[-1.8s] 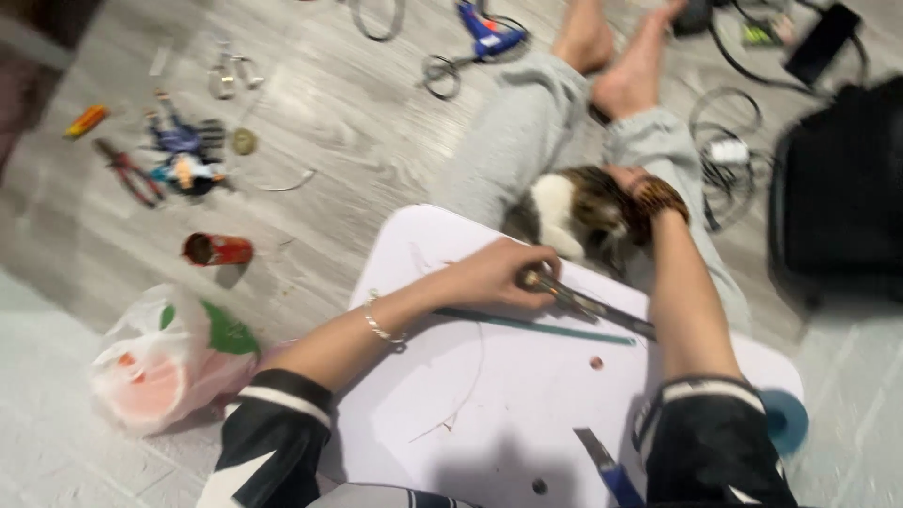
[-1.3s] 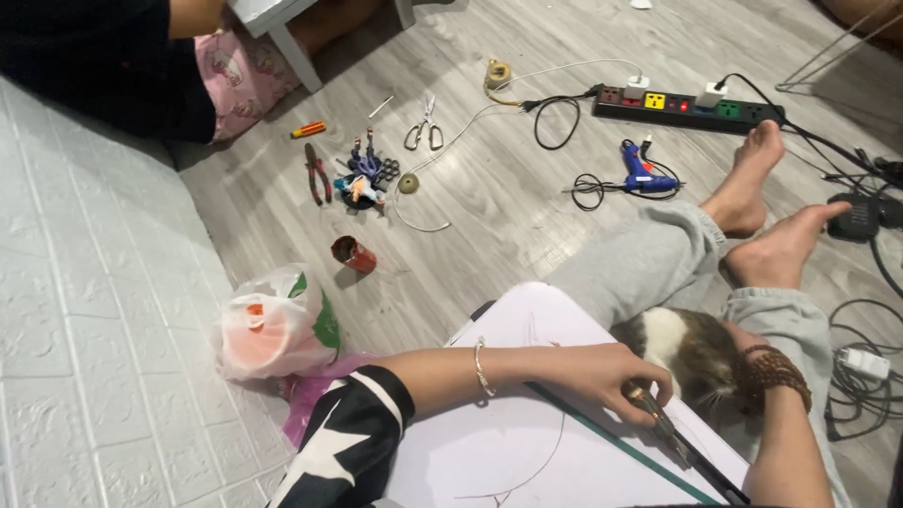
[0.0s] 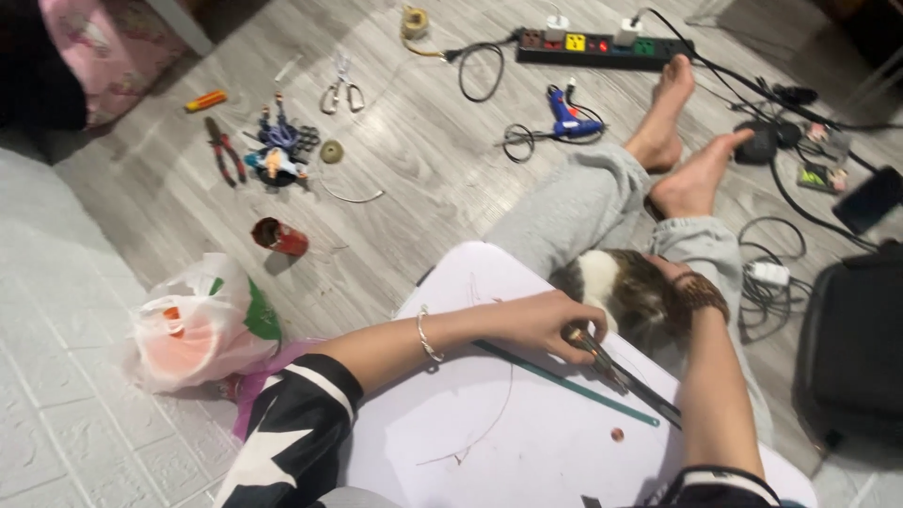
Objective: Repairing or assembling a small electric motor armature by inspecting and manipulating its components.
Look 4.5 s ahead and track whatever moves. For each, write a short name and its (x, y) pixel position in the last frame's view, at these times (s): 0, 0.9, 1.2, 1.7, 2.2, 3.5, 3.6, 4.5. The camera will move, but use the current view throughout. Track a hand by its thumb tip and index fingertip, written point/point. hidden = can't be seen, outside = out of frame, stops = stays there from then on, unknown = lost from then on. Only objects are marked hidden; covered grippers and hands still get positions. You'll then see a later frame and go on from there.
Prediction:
electric motor armature: (595, 353) (589, 343) (593, 344) (584, 343) (584, 344) (585, 340) (585, 339) (584, 331)
left hand: (591, 365)/(597, 344) (581, 348)/(583, 329) (582, 349)/(585, 331) (578, 349)/(582, 330) (578, 354)/(582, 335) (578, 352)/(584, 332) (577, 354)/(582, 333) (577, 345)/(585, 323)
right hand: (643, 252)/(663, 262) (643, 230)/(667, 254) (651, 224)/(665, 251) (645, 231)/(665, 248) (687, 230)/(673, 251) (604, 253)/(614, 242) (618, 246)/(622, 242) (680, 235)/(680, 236)

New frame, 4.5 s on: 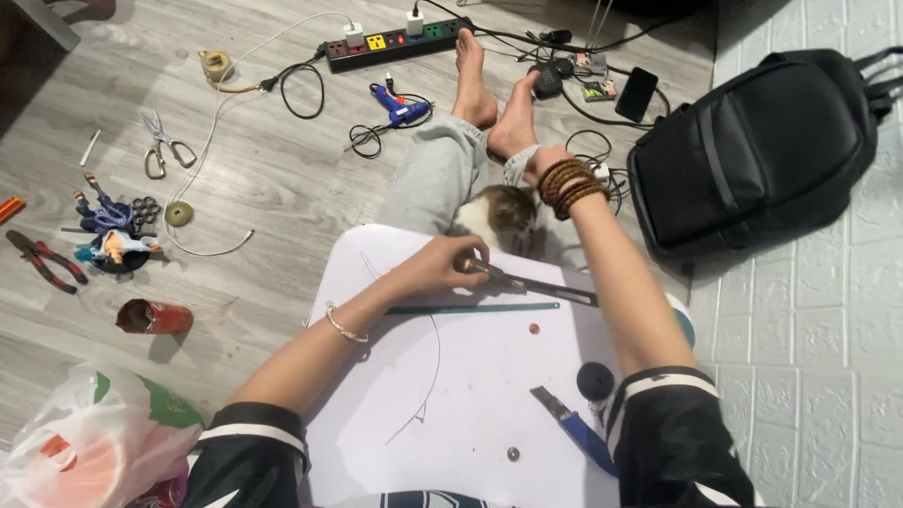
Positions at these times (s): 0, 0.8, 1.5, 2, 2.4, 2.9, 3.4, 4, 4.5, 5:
electric motor armature: (488, 271) (503, 293) (579, 274) (588, 315) (592, 323) (598, 313) (602, 364) (597, 386) (613, 432) (592, 340)
left hand: (487, 285)/(486, 265) (494, 298)/(498, 276) (575, 286)/(578, 252) (580, 333)/(582, 292) (584, 341)/(584, 298) (594, 332)/(598, 287) (600, 381)/(620, 342) (595, 406)/(613, 367) (599, 445)/(626, 408) (579, 371)/(594, 315)
right hand: (530, 178)/(531, 179) (542, 286)/(537, 279) (590, 317)/(584, 313) (594, 356)/(583, 358) (597, 366)/(582, 366) (610, 373)/(593, 369) (647, 372)/(630, 375) (633, 399)/(621, 400) (644, 381)/(633, 380) (599, 366)/(596, 368)

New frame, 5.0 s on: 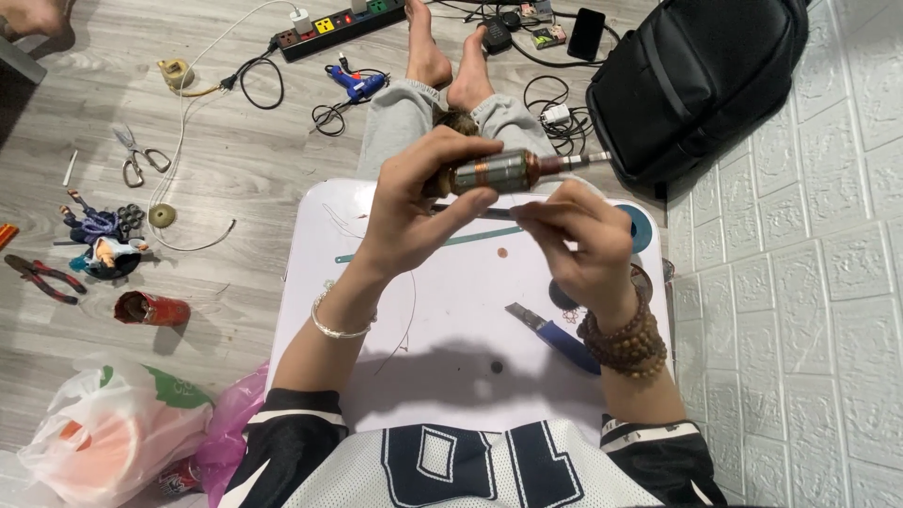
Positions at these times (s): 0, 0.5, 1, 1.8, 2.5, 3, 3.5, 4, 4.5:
electric motor armature: (501, 172) (518, 192) (531, 222) (537, 247) (517, 187) (532, 267) (533, 263) (521, 208) (517, 180)
left hand: (496, 203)/(499, 149) (515, 209)/(524, 166) (524, 240)/(536, 198) (530, 265)/(544, 213) (512, 208)/(525, 164) (521, 282)/(542, 250) (525, 282)/(545, 248) (513, 222)/(531, 172) (513, 200)/(519, 149)
right hand: (524, 212)/(521, 212) (541, 228)/(537, 233) (561, 225)/(558, 230) (558, 203)/(558, 207) (539, 227)/(529, 232) (563, 216)/(559, 225) (559, 197)/(553, 201) (546, 185)/(539, 188) (549, 203)/(540, 204)

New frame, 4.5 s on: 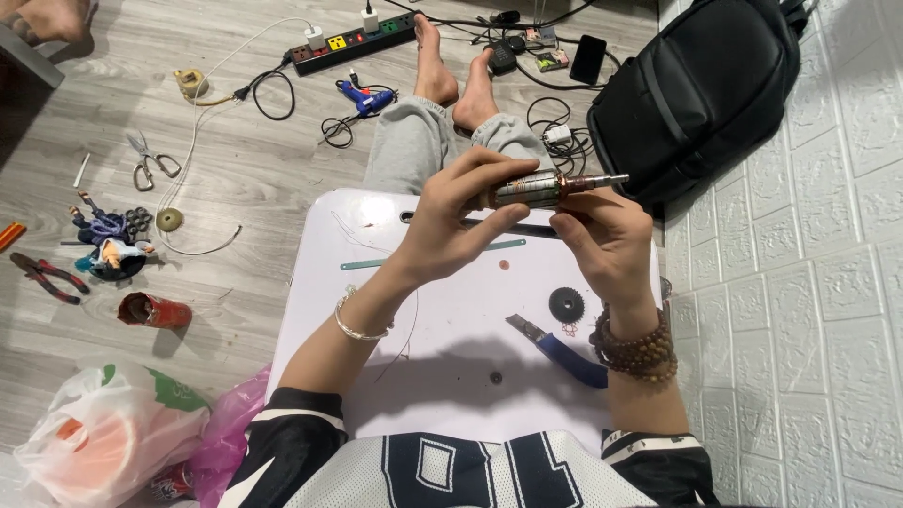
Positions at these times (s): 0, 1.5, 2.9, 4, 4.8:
electric motor armature: (529, 190) (551, 208) (554, 203) (536, 170) (529, 214)
left hand: (524, 209)/(532, 161) (542, 227)/(553, 183) (533, 224)/(549, 189) (523, 193)/(523, 146) (518, 232)/(532, 185)
right hand: (559, 214)/(549, 215) (553, 225)/(556, 208) (545, 228)/(543, 206) (531, 205)/(515, 197) (540, 222)/(535, 193)

